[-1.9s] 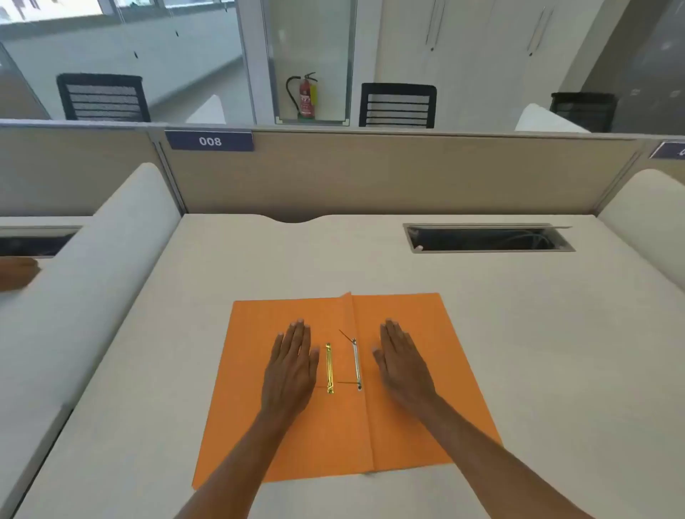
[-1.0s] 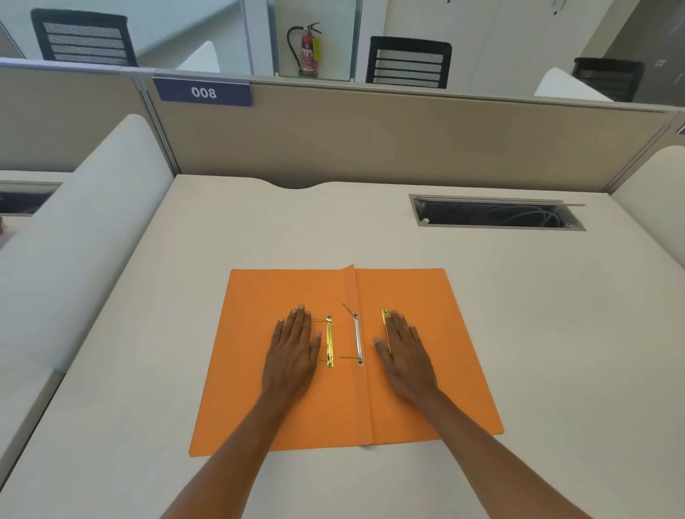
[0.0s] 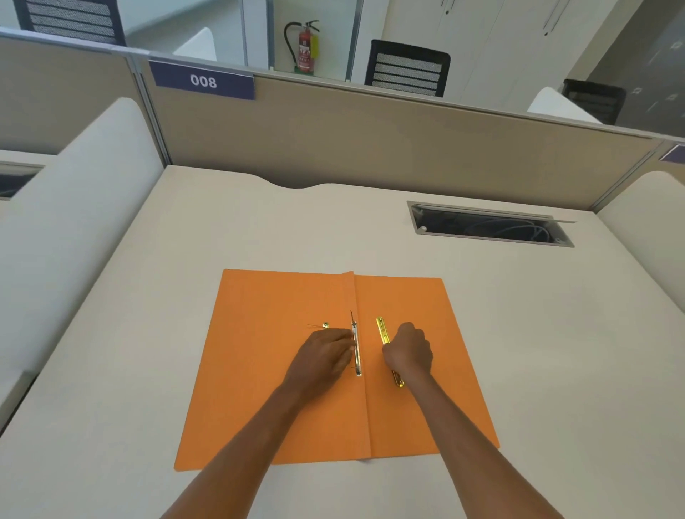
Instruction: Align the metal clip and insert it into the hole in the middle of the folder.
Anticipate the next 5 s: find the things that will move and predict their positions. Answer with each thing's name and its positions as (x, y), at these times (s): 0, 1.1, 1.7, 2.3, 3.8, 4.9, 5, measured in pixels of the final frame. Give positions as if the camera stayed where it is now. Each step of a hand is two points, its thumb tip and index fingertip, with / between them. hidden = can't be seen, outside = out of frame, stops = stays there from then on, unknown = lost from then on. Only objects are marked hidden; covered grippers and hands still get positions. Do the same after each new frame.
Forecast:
gold metal clip bar: (389, 351) (379, 345) (372, 338) (369, 343) (370, 347) (362, 346) (362, 345)
left hand: (350, 347)/(356, 343) (359, 338)/(357, 317) (351, 327)/(359, 325) (350, 330)/(360, 325) (351, 330)/(359, 329) (358, 369)/(364, 368) (356, 368)/(362, 371)
right hand: (388, 345)/(397, 338) (381, 360)/(385, 358) (372, 347)/(369, 348) (370, 352)/(365, 352) (371, 354)/(368, 358) (362, 353)/(363, 355) (362, 351)/(364, 353)

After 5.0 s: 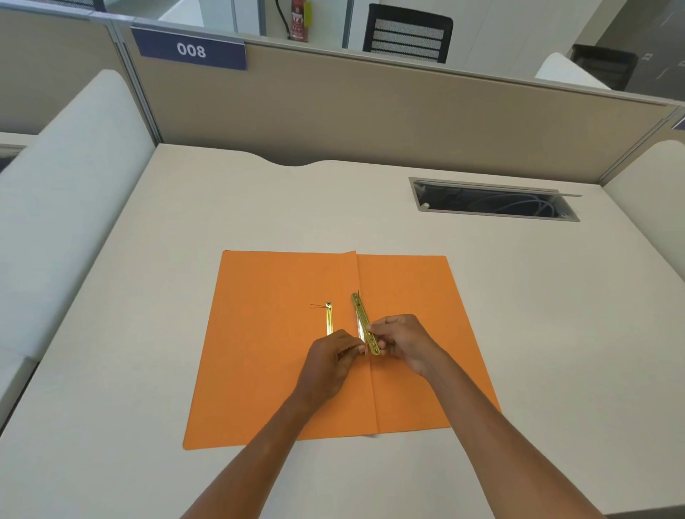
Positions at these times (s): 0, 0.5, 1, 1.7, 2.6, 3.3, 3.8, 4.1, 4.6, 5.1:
left hand: (361, 347)/(366, 350) (359, 344)/(364, 349) (359, 343)/(365, 348) (361, 343)/(364, 348) (342, 344)/(346, 332) (367, 361)/(362, 331) (369, 361)/(362, 328) (368, 362)/(362, 323) (368, 362)/(362, 326) (366, 363)/(360, 328)
right hand: (366, 331)/(368, 333) (365, 324)/(366, 327) (366, 323)/(367, 327) (365, 325)/(367, 329) (358, 335)/(363, 342) (362, 335)/(371, 333) (358, 335)/(359, 329) (367, 331)/(359, 331) (360, 304)/(360, 299) (368, 297)/(364, 299)

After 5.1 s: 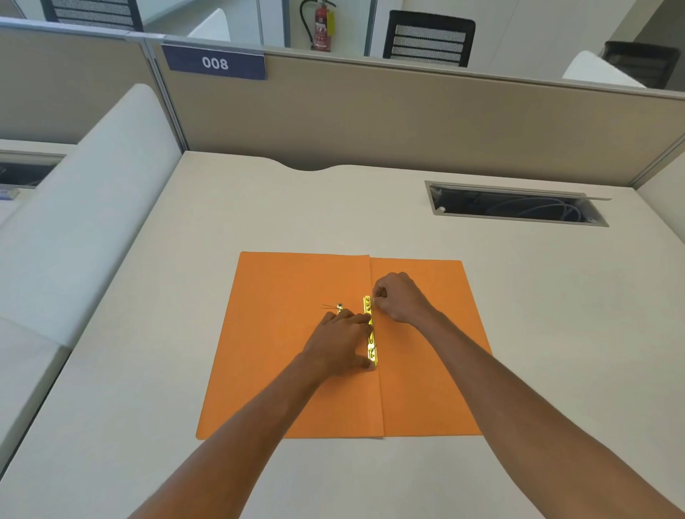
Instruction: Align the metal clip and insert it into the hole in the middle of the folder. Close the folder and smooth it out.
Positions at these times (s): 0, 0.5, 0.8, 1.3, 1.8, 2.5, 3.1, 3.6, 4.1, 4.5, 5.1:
left hand: (374, 365)/(370, 330) (374, 365)/(369, 332) (374, 364)/(368, 333) (374, 366)/(367, 331) (372, 364)/(371, 330) (372, 364)/(371, 326) (365, 356)/(371, 325) stops
right hand: (378, 300)/(374, 302) (375, 298)/(371, 298) (374, 295)/(369, 300) (372, 293)/(359, 280) (363, 298)/(379, 308) (388, 359)/(384, 372) (379, 365)/(370, 366) (380, 378)/(371, 372) (377, 375)/(370, 372) (418, 338)/(425, 326) (404, 348)/(418, 317)

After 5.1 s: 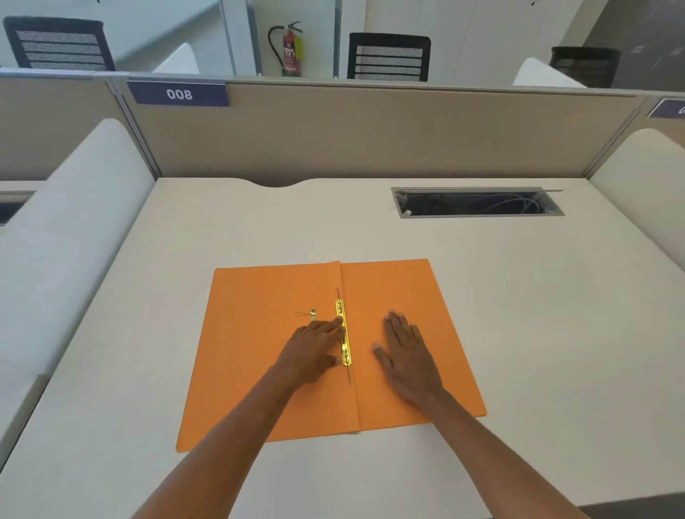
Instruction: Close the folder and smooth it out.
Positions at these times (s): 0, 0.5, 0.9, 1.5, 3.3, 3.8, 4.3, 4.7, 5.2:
orange paper folder: (330, 346) (330, 346) (330, 346) (333, 344) (401, 343) (395, 336) (386, 314) (379, 281) (363, 297)
left hand: (339, 359)/(344, 324) (332, 353)/(332, 321) (225, 416)/(175, 420) (190, 416)/(182, 402) (356, 355)/(348, 339) (344, 320)/(337, 310) (330, 310)/(331, 295) (319, 287)/(316, 271) (300, 294)/(300, 281)
right hand: (376, 345)/(388, 315) (376, 347)/(389, 316) (376, 345)/(390, 316) (376, 346)/(390, 317) (469, 321)/(461, 313) (440, 332)/(452, 322) (450, 309)/(443, 319) (449, 278)/(442, 279) (425, 289)/(423, 290)

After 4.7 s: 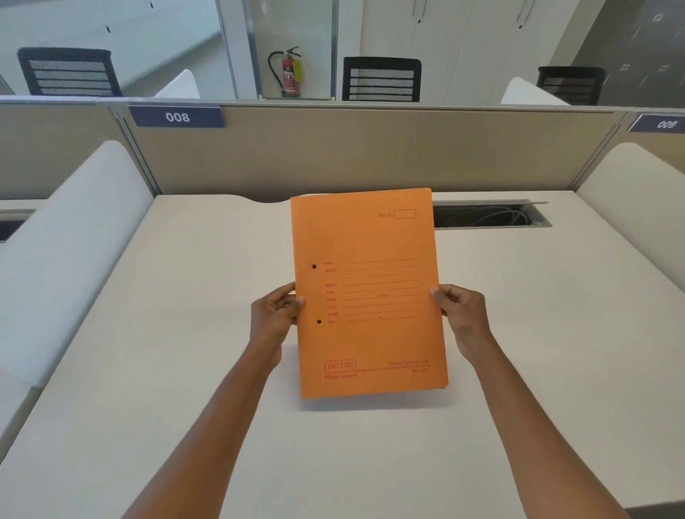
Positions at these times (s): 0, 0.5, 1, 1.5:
orange paper folder: (368, 292) (353, 308) (314, 290) (306, 279)
left hand: (305, 297)/(302, 282) (287, 304)/(287, 293) (256, 281)/(256, 275) (250, 267)/(248, 264)
right hand: (431, 288)/(425, 288) (410, 299)/(408, 300) (364, 280)/(361, 277) (353, 265)/(351, 263)

